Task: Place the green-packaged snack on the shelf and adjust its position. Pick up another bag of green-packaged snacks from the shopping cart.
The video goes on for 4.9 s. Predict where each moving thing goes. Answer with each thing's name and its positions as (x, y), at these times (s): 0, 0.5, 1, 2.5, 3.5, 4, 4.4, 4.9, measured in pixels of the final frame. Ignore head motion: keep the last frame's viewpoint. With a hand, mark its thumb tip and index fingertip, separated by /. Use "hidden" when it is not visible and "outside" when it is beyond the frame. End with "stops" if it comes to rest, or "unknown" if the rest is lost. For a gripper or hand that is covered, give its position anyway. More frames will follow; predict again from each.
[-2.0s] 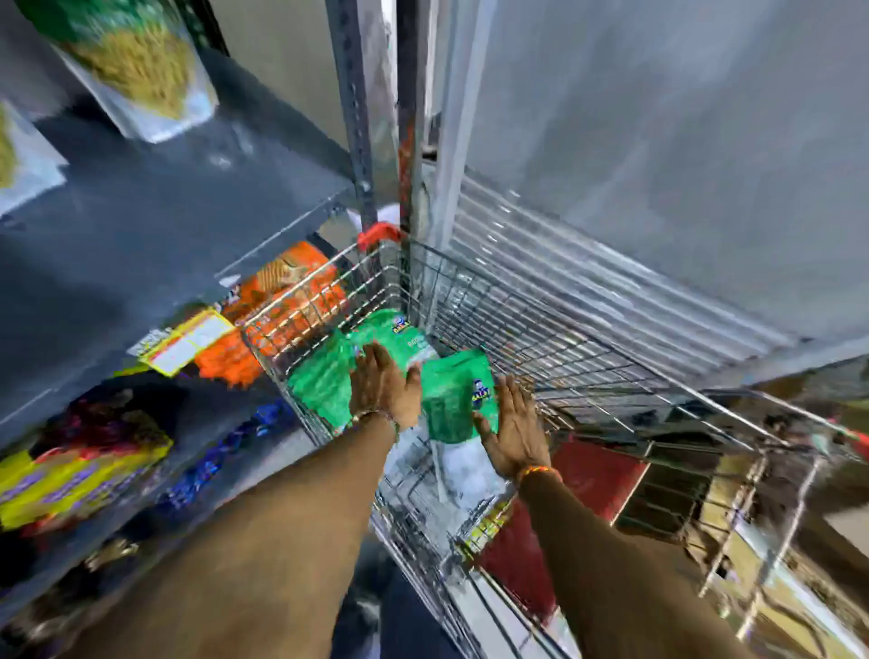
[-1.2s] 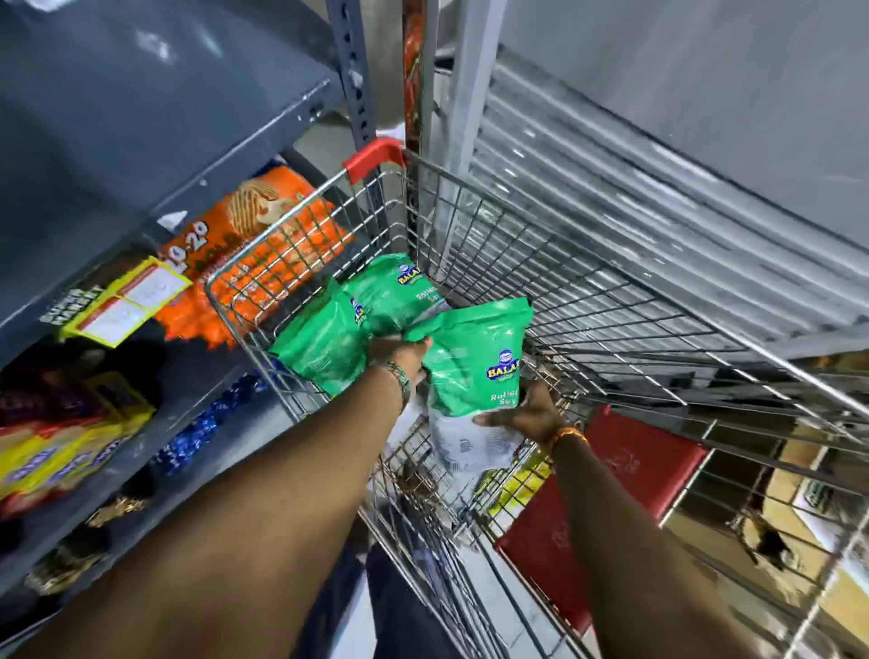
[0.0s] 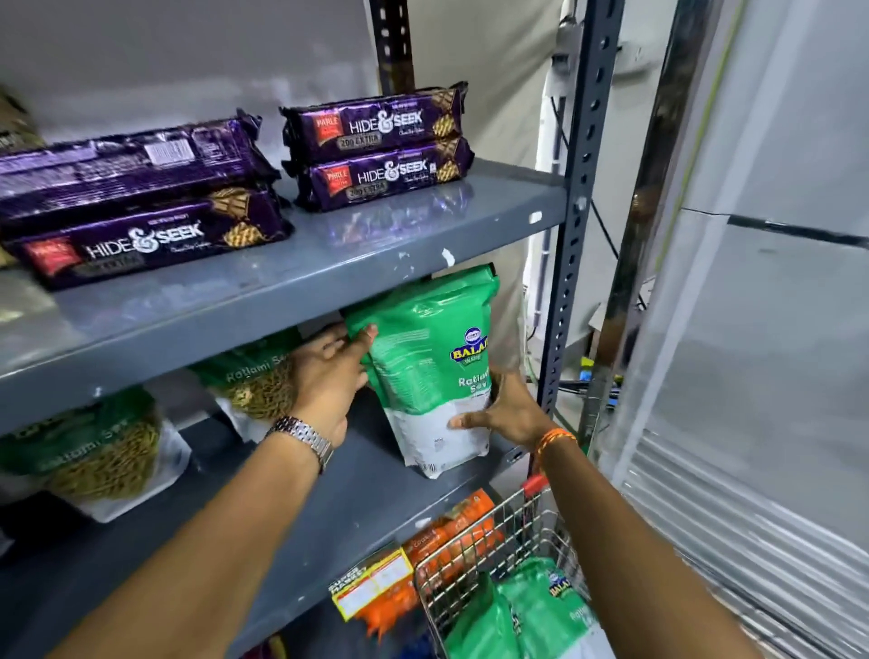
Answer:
green Balaji Ratlami Sev bag: (432, 374) (443, 371) (451, 378) (442, 367) stops
green Balaji Ratlami Sev bag: (557, 614) (557, 614) (557, 614) (557, 614) (585, 626) (632, 654) (547, 629) (300, 459)
left hand: (376, 328)/(370, 331) (394, 399)/(416, 387) (400, 410)/(419, 404) (521, 583)/(543, 604) (533, 591)/(529, 635) (568, 600)/(562, 633) (505, 568)/(493, 551) (262, 430)/(251, 422)
right hand: (456, 428)/(458, 382) (454, 466)/(466, 404) (478, 440)/(454, 398) (621, 657)/(612, 618) outside outside outside/(575, 615) (355, 523)/(372, 443)

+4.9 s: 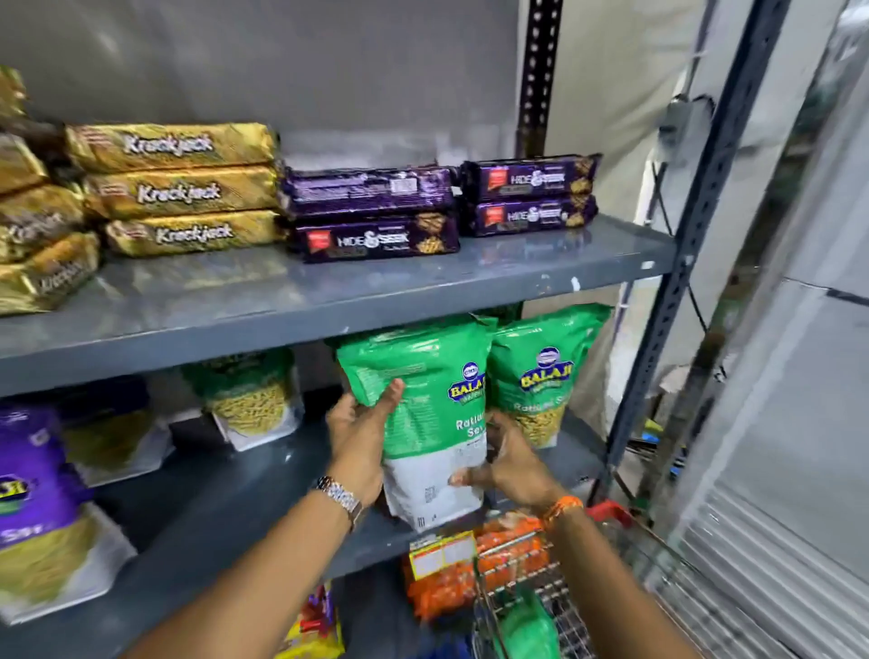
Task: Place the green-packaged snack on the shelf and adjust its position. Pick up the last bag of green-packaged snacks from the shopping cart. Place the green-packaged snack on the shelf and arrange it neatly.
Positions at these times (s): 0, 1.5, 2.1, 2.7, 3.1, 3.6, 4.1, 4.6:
green Balaji Ratlami Sev bag: (530, 632) (530, 632) (530, 632) (530, 632) (530, 632) outside outside (617, 605)
left hand: (403, 391)/(396, 383) (358, 447)/(379, 442) (365, 458)/(382, 447) (349, 455)/(364, 456) (543, 548)/(552, 566) unknown
right hand: (451, 486)/(467, 429) (452, 480)/(433, 432) (456, 466)/(443, 413) (500, 517)/(493, 459) outside/(617, 630) outside outside outside/(627, 655)

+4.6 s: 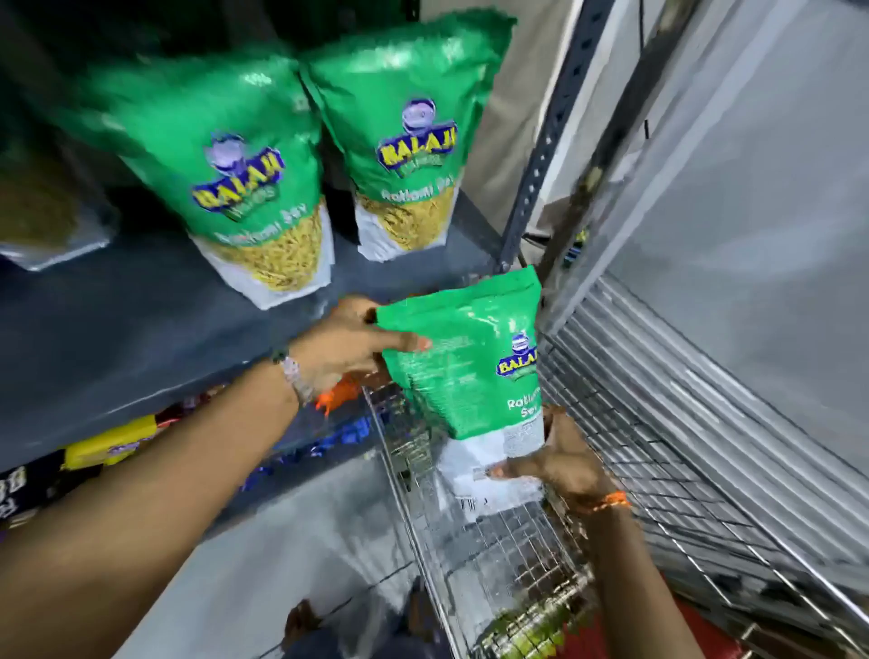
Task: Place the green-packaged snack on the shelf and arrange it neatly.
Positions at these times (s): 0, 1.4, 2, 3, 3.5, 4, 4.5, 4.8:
green Balaji Ratlami Sev bag: (234, 179) (234, 179) (234, 179) (234, 179) (234, 179) (264, 199) (226, 209) (214, 203)
green Balaji Ratlami Sev bag: (478, 394) outside (2, 275) outside outside (2, 271) outside outside
left hand: (418, 339)/(416, 331) outside outside outside outside (86, 365)/(16, 297) (32, 376)/outside (17, 374)/outside
right hand: (491, 475)/(484, 429) (130, 349)/(127, 268) (180, 363)/(147, 303) (124, 338)/(110, 271) (111, 258)/(73, 239) (259, 290)/(316, 208) (221, 288)/(271, 218) (222, 282)/(267, 215)

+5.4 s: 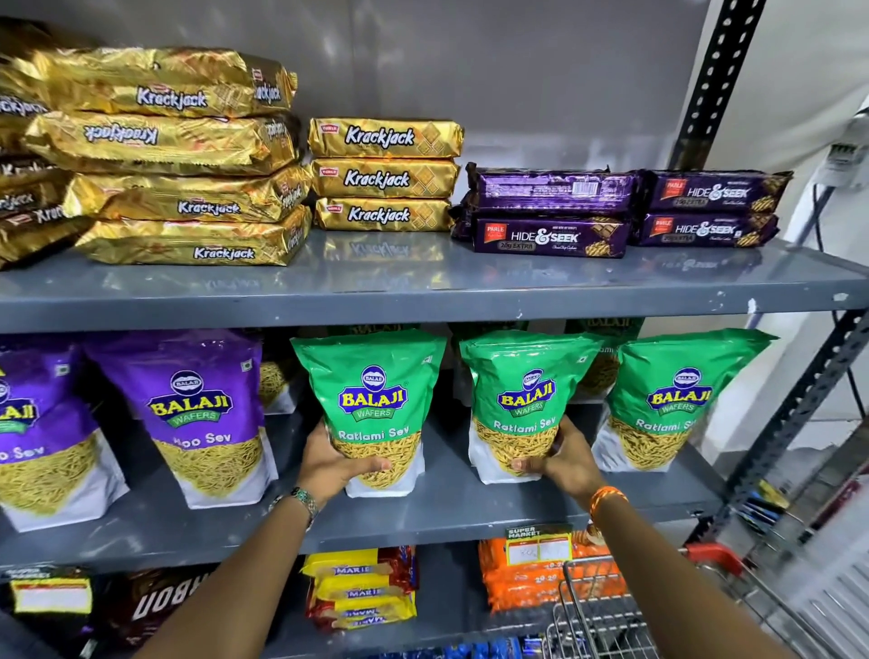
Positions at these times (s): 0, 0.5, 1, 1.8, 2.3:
left hand: (386, 473)/(362, 431) (384, 477)/(358, 431) (471, 464)/(443, 426) (521, 460)/(483, 416) (523, 460)/(488, 420)
right hand: (509, 469)/(534, 425) (509, 464)/(533, 423) (618, 460)/(666, 437) (649, 441)/(676, 403) (649, 442)/(676, 410)

